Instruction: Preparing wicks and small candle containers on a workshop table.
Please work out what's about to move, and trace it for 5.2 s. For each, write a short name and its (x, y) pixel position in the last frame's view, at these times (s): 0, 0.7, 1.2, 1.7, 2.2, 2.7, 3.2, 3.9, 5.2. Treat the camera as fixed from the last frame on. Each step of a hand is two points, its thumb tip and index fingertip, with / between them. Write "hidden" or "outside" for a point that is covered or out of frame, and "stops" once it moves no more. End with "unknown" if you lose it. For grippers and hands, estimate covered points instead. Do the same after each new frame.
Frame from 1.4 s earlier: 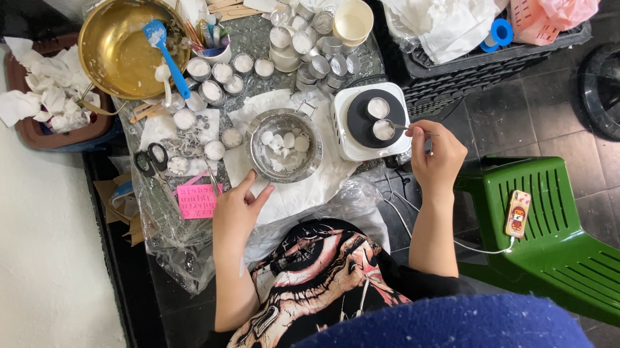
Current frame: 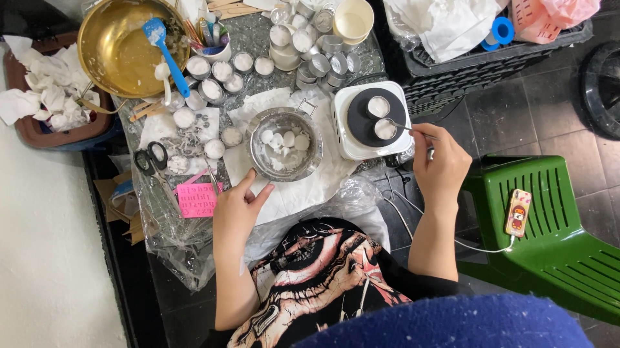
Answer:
thin metal spatula tool: (411, 130) (409, 130) (409, 131) (410, 124) (412, 120) (413, 128) (413, 135) (409, 133) (343, 160)
right hand: (417, 129)/(418, 128) (414, 132)/(410, 130) (416, 131)/(413, 125) (418, 125)/(421, 112) (423, 120)/(425, 106) (423, 128)/(424, 117) (422, 135)/(421, 132) (419, 133)/(416, 130) (354, 160)/(355, 160)

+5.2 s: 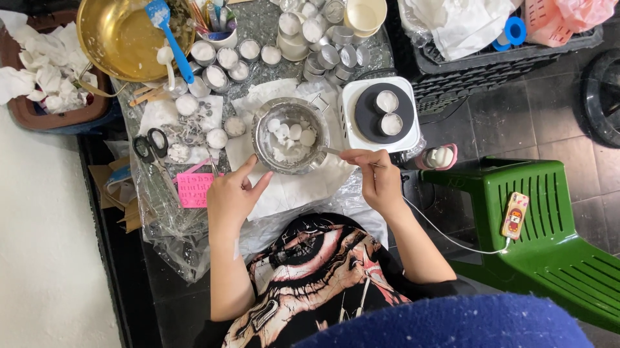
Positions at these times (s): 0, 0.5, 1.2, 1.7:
right hand: (361, 157)/(363, 158) (374, 155)/(377, 154) (361, 159)/(365, 164) (373, 157)/(377, 161)

